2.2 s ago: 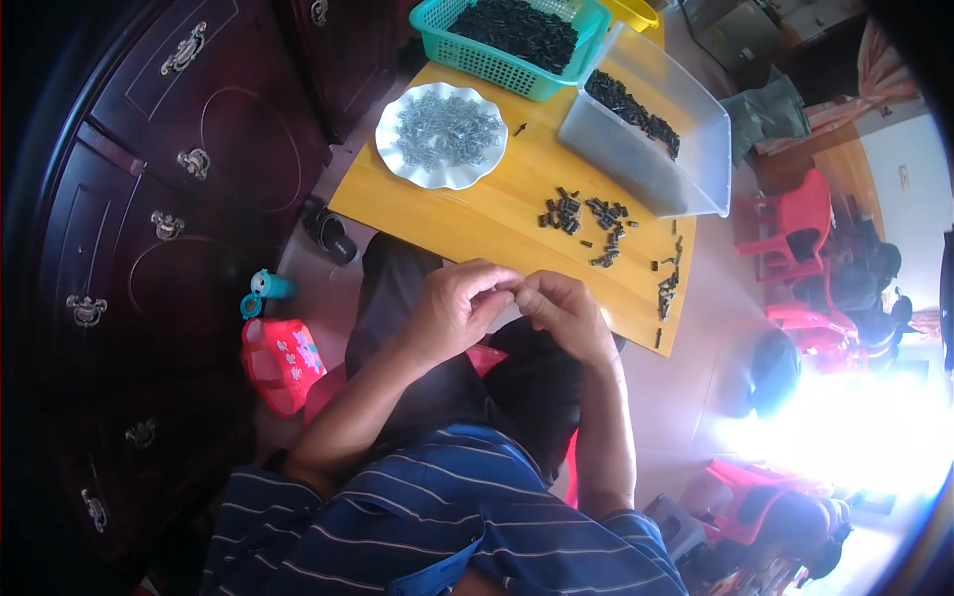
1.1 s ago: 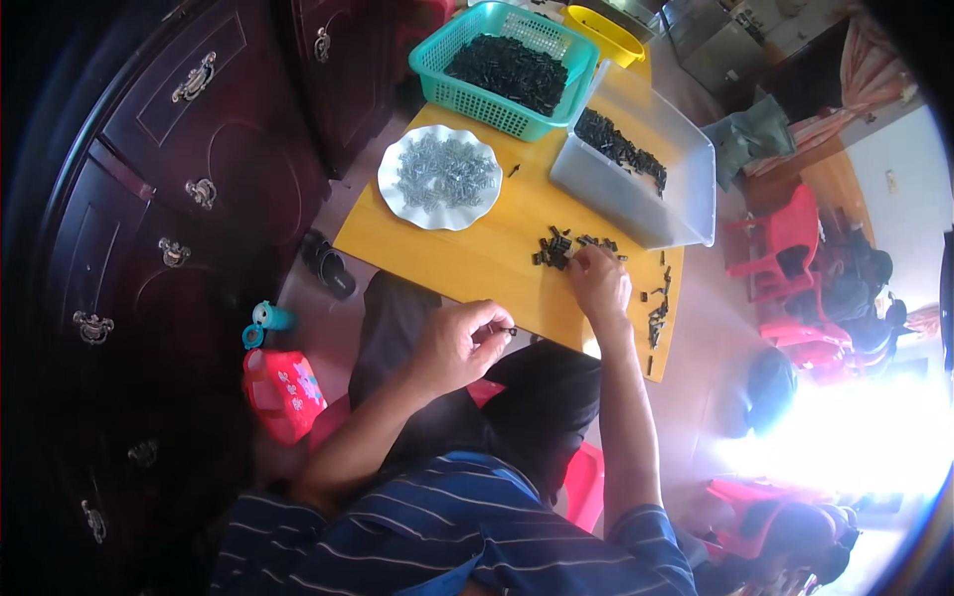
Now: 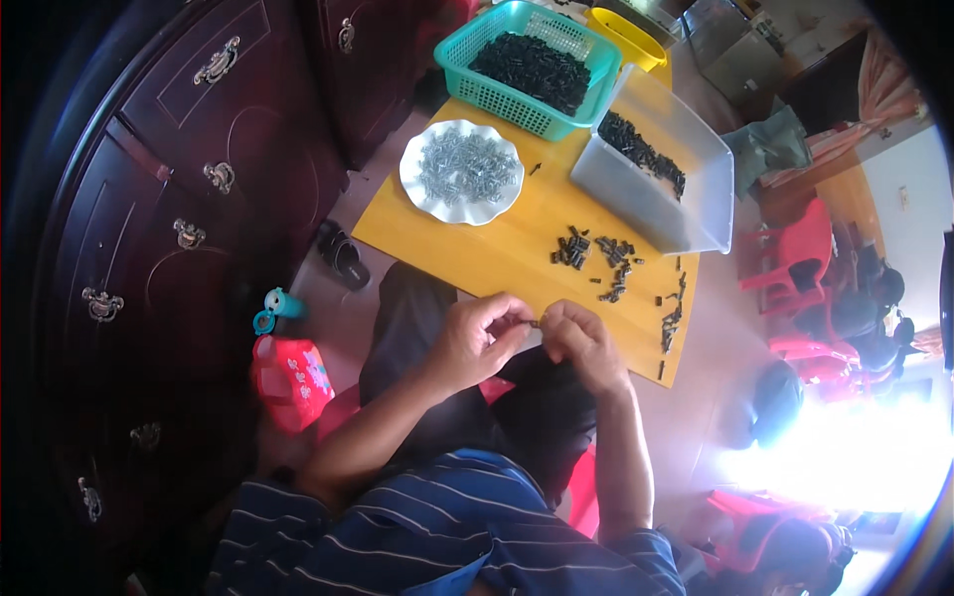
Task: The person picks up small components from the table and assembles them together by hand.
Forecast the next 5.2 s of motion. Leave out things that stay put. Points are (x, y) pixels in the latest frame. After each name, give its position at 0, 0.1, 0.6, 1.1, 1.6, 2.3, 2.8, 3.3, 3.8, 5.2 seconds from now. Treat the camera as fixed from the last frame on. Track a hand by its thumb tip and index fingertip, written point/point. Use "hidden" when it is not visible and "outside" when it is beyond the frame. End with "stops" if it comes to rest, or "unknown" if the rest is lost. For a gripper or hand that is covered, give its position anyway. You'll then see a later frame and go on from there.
left hand: (523, 323)/(524, 320) (523, 322)/(525, 317) (521, 321)/(521, 312) (516, 316)/(523, 309) (516, 323)/(526, 322) (523, 332)/(534, 326) (533, 340)/(536, 330) (528, 338)/(532, 332) (523, 326)/(529, 319) (516, 338)/(533, 329)
right hand: (554, 312)/(549, 328) (543, 322)/(535, 339) (535, 326)/(527, 333) (536, 326)/(531, 332) (539, 338)/(544, 341) (538, 332)/(543, 337) (544, 335)/(547, 341) (605, 276)/(605, 268) (603, 284)/(606, 282) (545, 335)/(543, 338)

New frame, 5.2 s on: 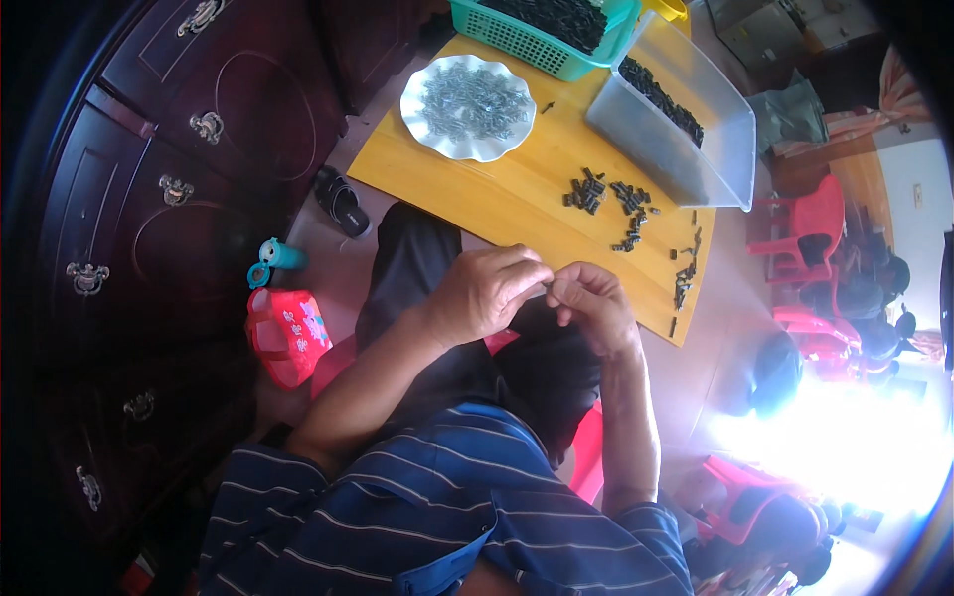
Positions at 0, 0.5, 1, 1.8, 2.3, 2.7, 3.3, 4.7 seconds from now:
left hand: (527, 281)/(546, 271) (534, 274)/(548, 269) (538, 278)/(547, 269) (540, 298)/(558, 272) (539, 297)/(555, 266) (537, 298)/(551, 268) (534, 298)/(548, 270) (542, 291)/(553, 270)
right hand: (558, 279)/(555, 282) (574, 275)/(558, 279) (573, 277)/(539, 272) (563, 288)/(539, 267) (552, 277)/(536, 265) (555, 273)/(536, 267) (551, 275)/(533, 266) (561, 273)/(547, 267)

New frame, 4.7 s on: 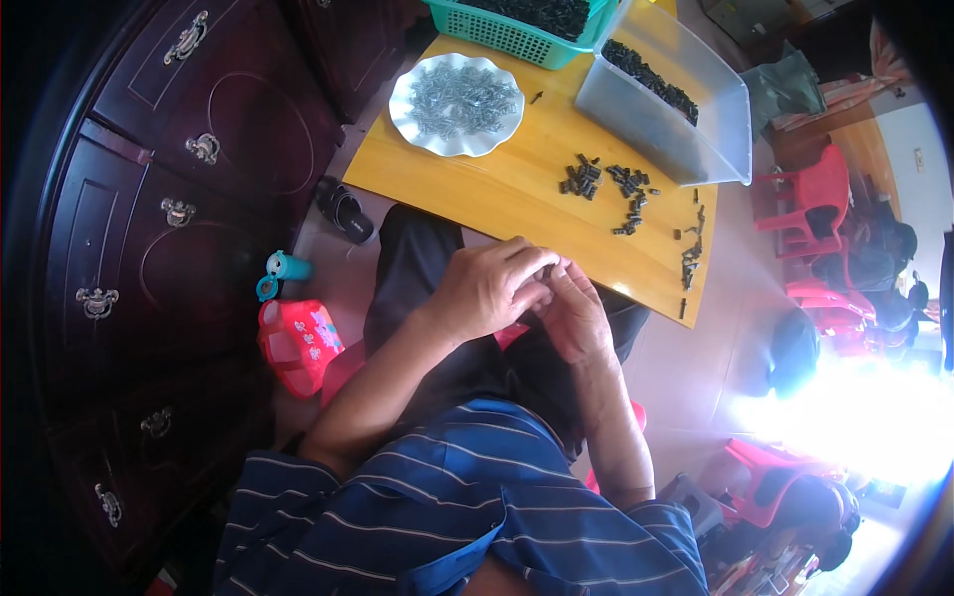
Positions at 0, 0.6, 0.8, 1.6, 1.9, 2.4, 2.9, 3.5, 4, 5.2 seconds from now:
left hand: (544, 280)/(552, 257) (543, 293)/(558, 262) (544, 291)/(558, 263) (547, 298)/(566, 255) (541, 293)/(560, 258) (543, 293)/(564, 260) (541, 289)/(563, 256) (541, 290)/(557, 259) (537, 264)/(535, 235) (531, 264)/(533, 256)
right hand: (562, 261)/(548, 256) (553, 273)/(546, 263) (554, 275)/(546, 265) (567, 274)/(553, 264) (560, 269)/(545, 263) (561, 270)/(548, 262) (559, 269)/(546, 261) (553, 271)/(542, 260) (546, 295)/(537, 293) (635, 235)/(636, 225)

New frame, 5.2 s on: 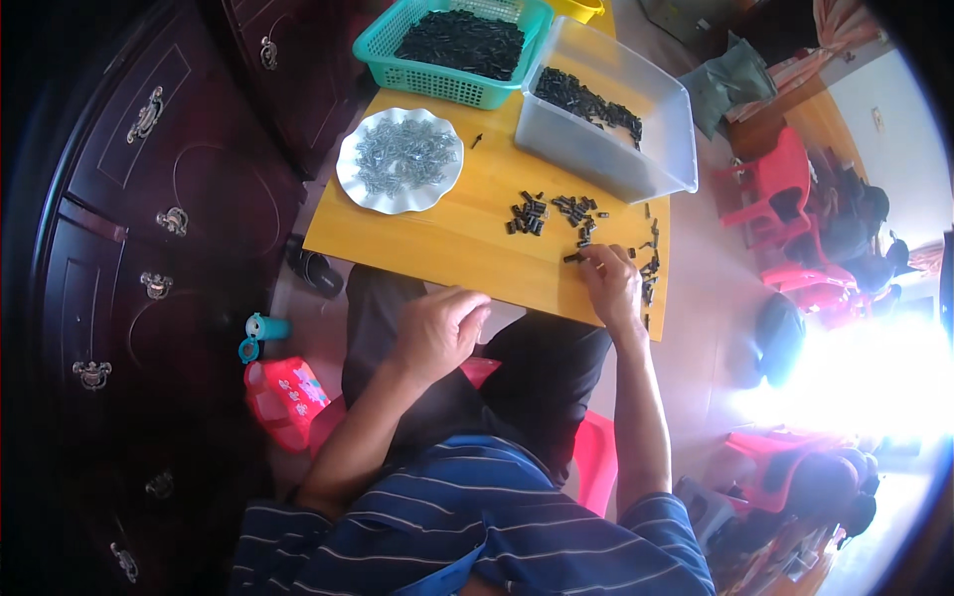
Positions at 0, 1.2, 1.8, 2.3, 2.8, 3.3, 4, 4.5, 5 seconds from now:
small black plastic part: (571, 258) hidden (489, 304) (489, 305) (487, 297) (493, 301) (495, 301) (490, 298) (485, 295)
right hand: (590, 261)/(589, 250) (503, 288)/(499, 278) (571, 212)/(574, 210) (566, 212)/(574, 210) (536, 269)/(541, 272) (506, 294)/(507, 297) (511, 293)/(511, 297) (525, 278)/(520, 276) (510, 296)/(507, 291)

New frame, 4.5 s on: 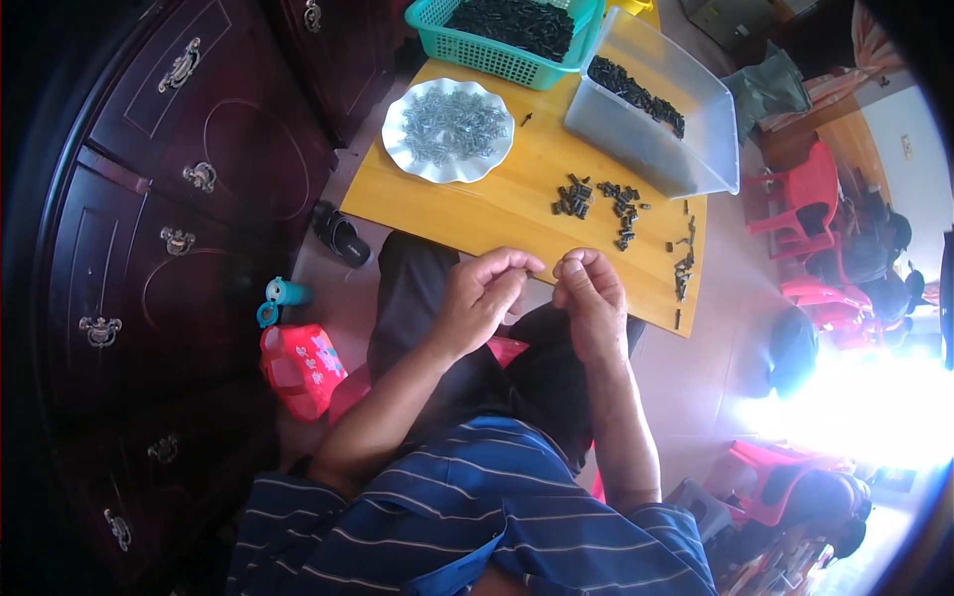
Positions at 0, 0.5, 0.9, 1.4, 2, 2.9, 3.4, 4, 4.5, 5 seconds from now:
left hand: (523, 273)/(533, 265) (524, 268)/(523, 261) (526, 275)/(530, 265) (532, 291)/(541, 282) (525, 277)/(530, 271) (523, 273)/(527, 267) (525, 273)/(529, 269) (533, 278)/(536, 273) stops
right hand: (571, 259)/(565, 257) (555, 276)/(553, 271) (552, 277)/(551, 270) (550, 285)/(554, 280) (610, 197)/(614, 194) (594, 174)/(595, 168) (607, 215)/(603, 217) (562, 279)/(562, 272) (555, 284)/(560, 284) (546, 292)/(552, 290)

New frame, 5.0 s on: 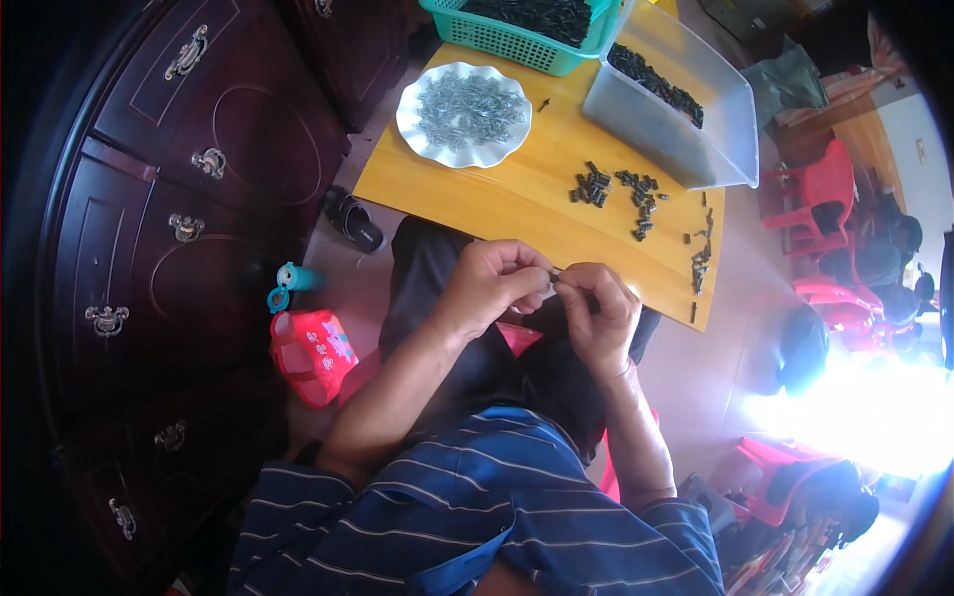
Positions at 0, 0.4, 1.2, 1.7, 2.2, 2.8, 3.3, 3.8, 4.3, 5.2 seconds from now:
small black plastic part: (555, 276) (571, 286) (569, 285) (568, 285) (565, 277) (559, 276) (556, 273) (554, 270) (555, 274) (557, 281)
left hand: (543, 270)/(551, 268) (558, 280)/(566, 273) (557, 290)/(565, 277) (557, 279)/(568, 266) (552, 275)/(565, 261) (545, 263)/(552, 261) (550, 272)/(559, 272) (552, 279)/(562, 253) stops
right hand: (563, 281)/(569, 279) (591, 277)/(560, 274) (584, 286)/(545, 283) (595, 279)/(562, 280) (593, 270)/(559, 275) (582, 273)/(554, 271) (574, 281)/(558, 278) (564, 272)/(542, 264) (564, 271)/(540, 263) (573, 273)/(549, 267)

